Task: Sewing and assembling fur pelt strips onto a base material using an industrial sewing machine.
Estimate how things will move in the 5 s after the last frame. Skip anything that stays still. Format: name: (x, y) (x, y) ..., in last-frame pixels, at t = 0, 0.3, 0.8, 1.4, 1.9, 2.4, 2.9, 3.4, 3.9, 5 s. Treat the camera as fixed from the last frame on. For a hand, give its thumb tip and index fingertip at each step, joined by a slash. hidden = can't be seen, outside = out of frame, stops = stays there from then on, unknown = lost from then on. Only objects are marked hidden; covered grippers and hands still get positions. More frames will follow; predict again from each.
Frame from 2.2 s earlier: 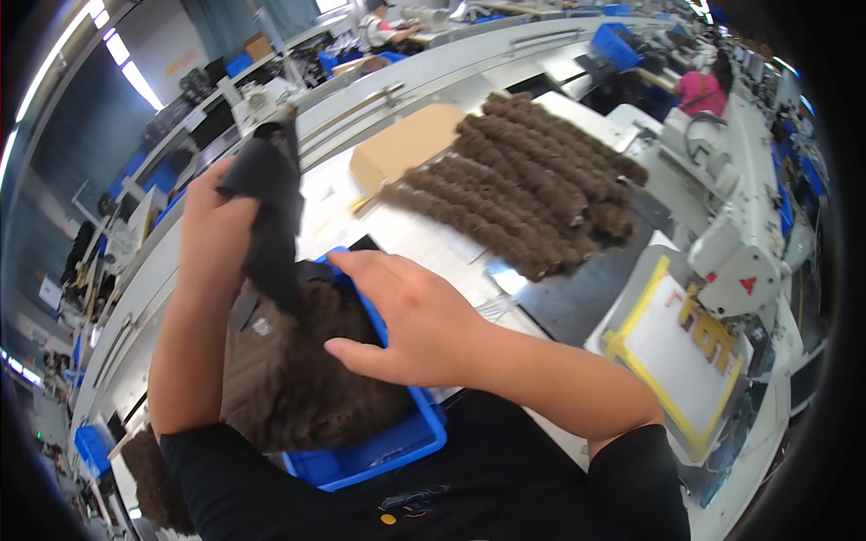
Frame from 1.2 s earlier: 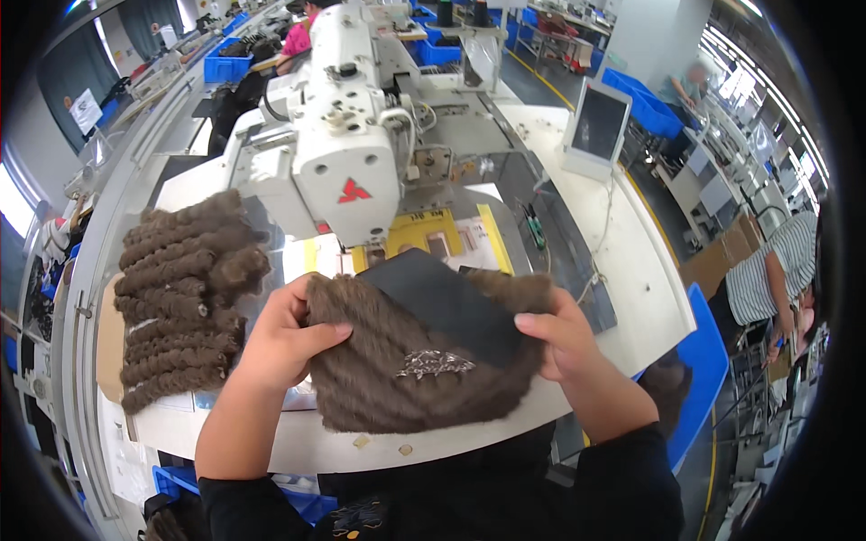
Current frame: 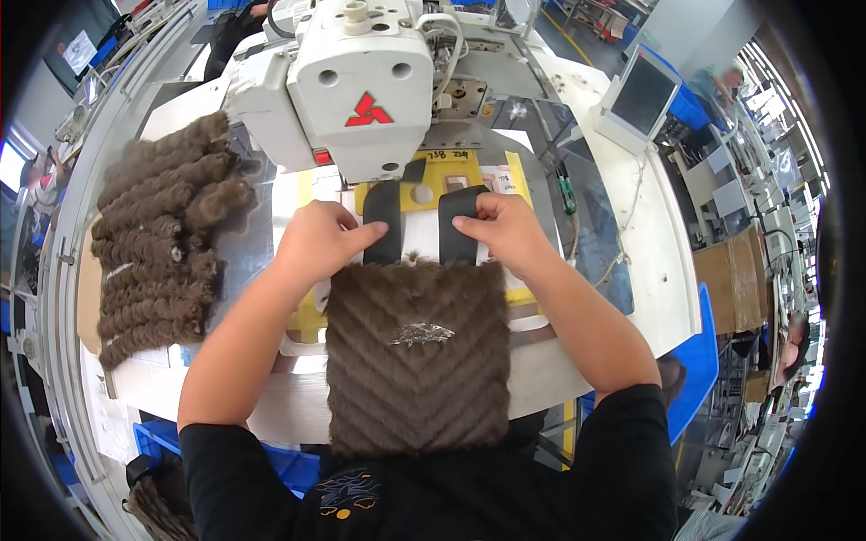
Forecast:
brown fur bag panel with black straps: (418, 354) (419, 356) (420, 336) (426, 317) (430, 321) (426, 326) (427, 310) (430, 286) (432, 290) (425, 291)
left hand: (374, 231)/(346, 238) (364, 235)/(344, 239) (322, 196)/(312, 204) (327, 186)/(313, 184) (357, 277)/(339, 284) (349, 283)/(342, 277) (349, 269)/(346, 244) (352, 239)/(346, 223) (355, 245)/(350, 226) (334, 241)/(336, 219)
right hand: (458, 224)/(466, 229) (470, 219)/(477, 225) (500, 202)/(521, 212) (492, 163)/(509, 180) (495, 149)/(496, 164) (527, 246)/(522, 238) (499, 260)/(497, 235) (498, 220)/(496, 196) (502, 221)/(495, 196) (491, 220)/(485, 200)

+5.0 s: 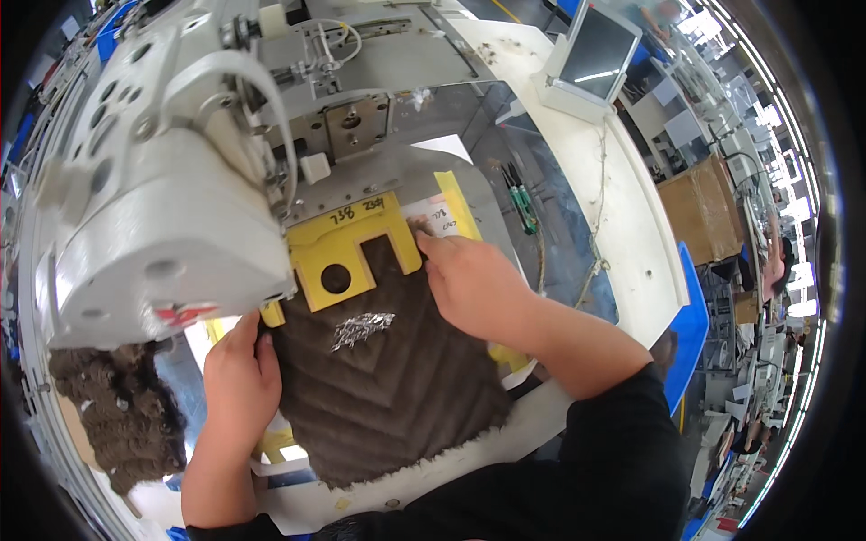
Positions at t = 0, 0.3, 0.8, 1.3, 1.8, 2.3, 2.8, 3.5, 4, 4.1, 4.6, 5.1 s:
brown fur bag panel with black straps: (379, 365) (386, 356) (395, 353) (402, 341) (407, 329) (394, 314) (379, 317) (387, 381) stops
brown stuffed fur strip: (146, 468) (146, 468) (146, 468) (146, 468) (146, 468) (143, 460) (152, 459) (292, 371) (355, 304) (370, 333) (414, 299) (428, 318)
left hand: (262, 341)/(257, 311) (265, 334)/(259, 303) (292, 393)/(285, 364) outside (268, 411)/(262, 402) (129, 474)/(128, 485) (152, 472)/(143, 450) (329, 377)/(312, 363) (286, 364)/(274, 342) (319, 381)/(310, 358) (310, 380)/(273, 305) (291, 398)/(279, 363)
right hand: (436, 266)/(424, 238) (438, 259)/(429, 235) (444, 258)/(433, 232) (446, 252)/(436, 226) (457, 242)/(444, 213) (449, 233)/(435, 204) (434, 241)/(426, 207) (392, 408)/(363, 351) (516, 272)/(512, 256) (435, 337)/(407, 306) (503, 301)/(487, 280) (513, 314)/(490, 298)

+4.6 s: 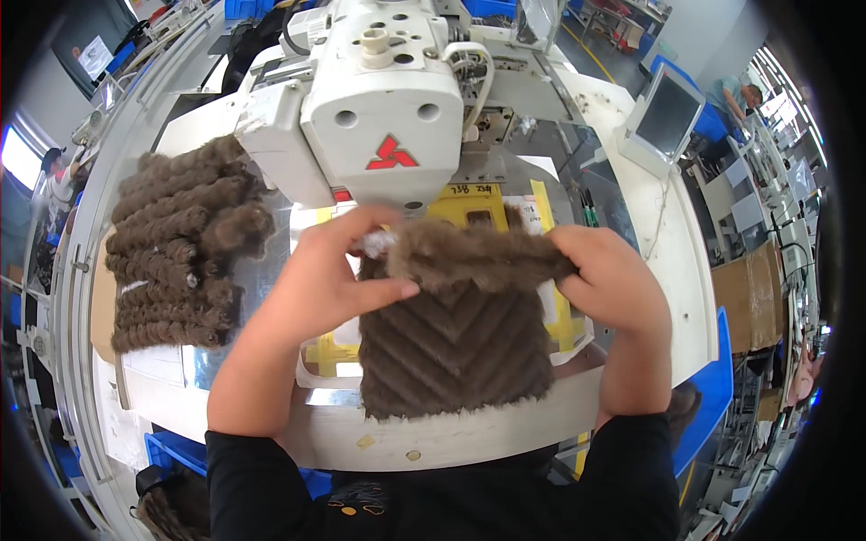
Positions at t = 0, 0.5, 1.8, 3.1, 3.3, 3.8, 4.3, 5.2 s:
brown stuffed fur strip: (501, 260) (512, 271) (439, 334) (456, 388) (455, 389) (449, 388) (418, 378) (433, 385)
green thread snips: (589, 210) (589, 210) (589, 210) (589, 210) (589, 210) (589, 210) (594, 228) (501, 299)
left hand: (407, 291)/(401, 223) (405, 277)/(403, 252) (355, 367)/(349, 293) (423, 330)/(440, 307) (425, 327)/(443, 300) (427, 321)/(442, 307) (411, 284)/(407, 287) (414, 315)/(417, 309)
right hand: (568, 274)/(559, 255) (574, 283)/(559, 268) (497, 359)/(490, 338) (445, 335)/(439, 294) (459, 340)/(460, 301) (457, 330)/(467, 304) (579, 204)/(592, 198) (474, 323)/(476, 289)

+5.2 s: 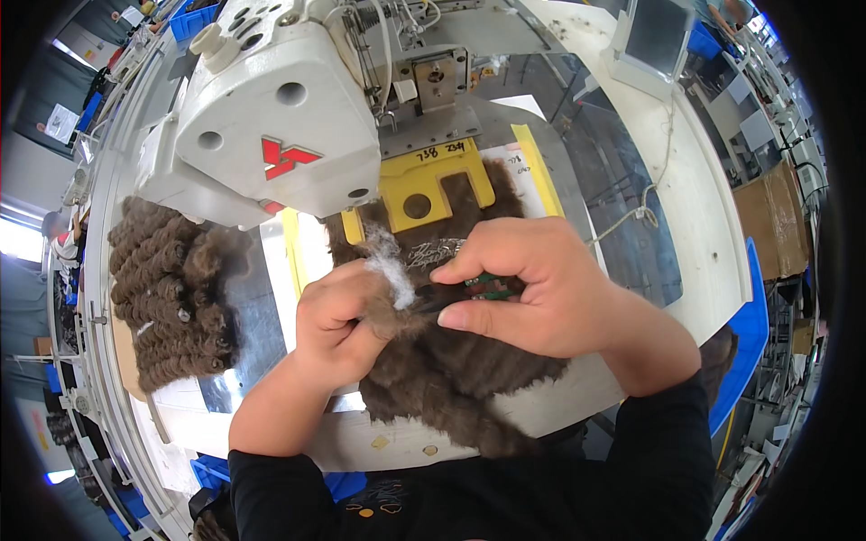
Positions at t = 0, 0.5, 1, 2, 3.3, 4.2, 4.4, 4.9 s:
green thread snips: (474, 291) (467, 300) (471, 298) (476, 303) (471, 299) (572, 147) (637, 82) (611, 157)
left hand: (390, 314)/(390, 308) (394, 321)/(397, 316) (393, 326)/(392, 319) (396, 327)/(397, 317) (398, 328)/(402, 316) (399, 324)/(406, 302) (395, 321)/(395, 306) (392, 322)/(380, 300)
right hand: (447, 323)/(444, 281) (441, 333)/(439, 293) (444, 327)/(443, 296) (452, 327)/(453, 298) (448, 324)/(446, 300) (525, 155)/(524, 158) (630, 97)/(635, 77) (458, 288)/(448, 216)

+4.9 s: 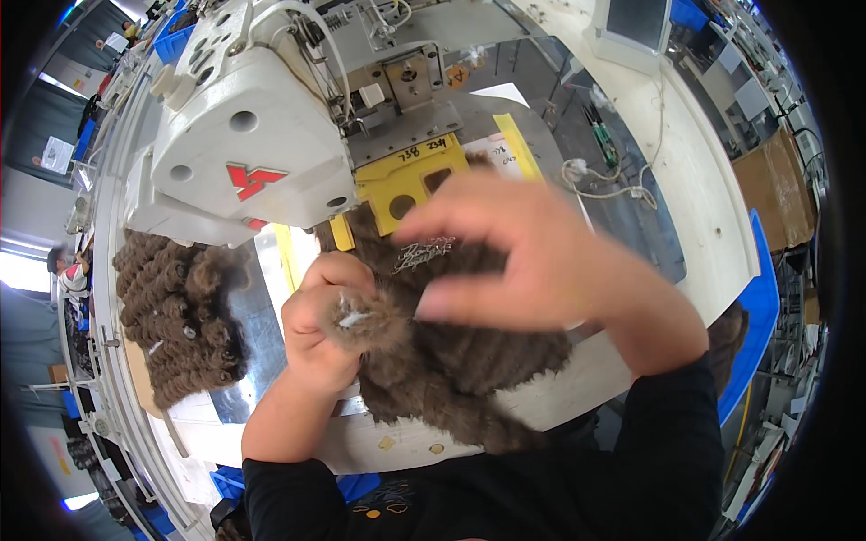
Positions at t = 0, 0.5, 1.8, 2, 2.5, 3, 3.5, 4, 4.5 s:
brown stuffed fur strip: (419, 390) (426, 398) (407, 341) (408, 339) (403, 340) stops
left hand: (384, 325)/(371, 304) (409, 349)/(377, 308) (365, 309)/(392, 242) (365, 283)/(376, 227) (369, 274)/(374, 237) (365, 266)/(373, 238) (370, 265)/(370, 249) stops
right hand: (445, 288)/(430, 215) (411, 347)/(408, 315) (383, 208)/(372, 187) (377, 212)/(368, 186) (368, 199)/(373, 179) (386, 192)/(387, 183) (387, 190)/(389, 179) (415, 240)/(391, 234) (414, 236)/(395, 232)

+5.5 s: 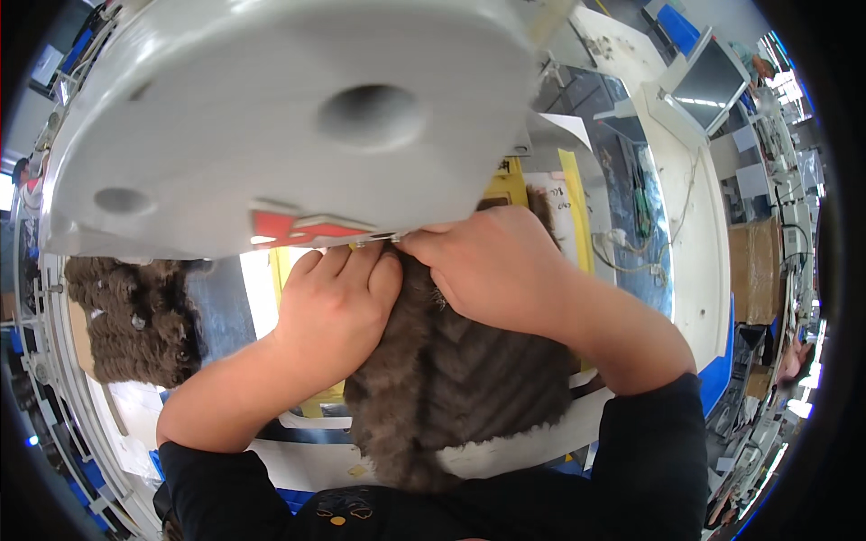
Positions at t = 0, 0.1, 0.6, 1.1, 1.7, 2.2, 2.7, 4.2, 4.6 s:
brown stuffed fur strip: (396, 368) (396, 368) (401, 375) (413, 379) (423, 367) (423, 356) (417, 358) (397, 372) (401, 378)
left hand: (376, 289)/(380, 270) (377, 288)/(382, 268) (378, 298)/(399, 253) (387, 322)/(412, 270) (382, 300)/(408, 250) (370, 288)/(391, 237) (356, 311)/(385, 238) (344, 347)/(378, 271) (348, 353)/(386, 281)
right hand: (444, 260)/(421, 247) (447, 261)/(424, 247) (448, 245)/(422, 235) (458, 236)/(429, 229) (459, 208)/(435, 203) (433, 190)/(418, 166) (445, 202)/(421, 183) (434, 285)/(419, 275) (442, 294)/(446, 290)

